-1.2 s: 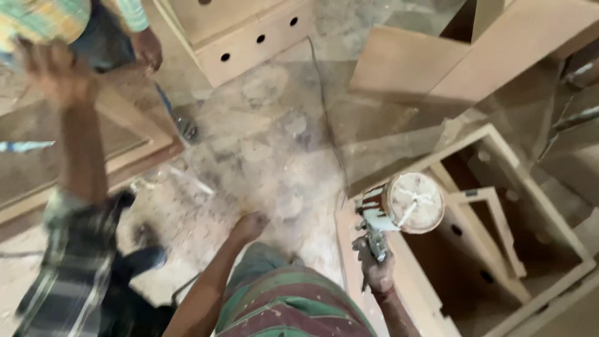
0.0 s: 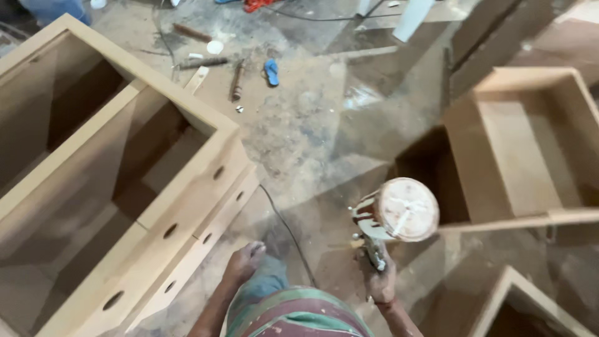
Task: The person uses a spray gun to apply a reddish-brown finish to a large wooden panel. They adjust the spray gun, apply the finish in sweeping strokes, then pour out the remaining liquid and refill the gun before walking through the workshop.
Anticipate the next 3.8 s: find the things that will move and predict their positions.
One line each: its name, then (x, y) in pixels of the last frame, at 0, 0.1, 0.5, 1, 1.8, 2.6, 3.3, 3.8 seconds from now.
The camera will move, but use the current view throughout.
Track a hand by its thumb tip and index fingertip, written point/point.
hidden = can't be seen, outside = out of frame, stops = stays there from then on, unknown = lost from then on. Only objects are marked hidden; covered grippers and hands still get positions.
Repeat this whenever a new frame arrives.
spray gun with paint cup: (388, 223) (390, 197) (401, 110) (402, 15) outside outside outside outside
left hand: (268, 245)/(265, 241) (271, 215)/(271, 213) (298, 83)/(298, 83) (283, 70)/(276, 75) outside outside outside outside
right hand: (362, 253)/(364, 242) (359, 226)/(358, 223) (368, 134)/(373, 128) (382, 37)/(382, 34) outside outside outside outside

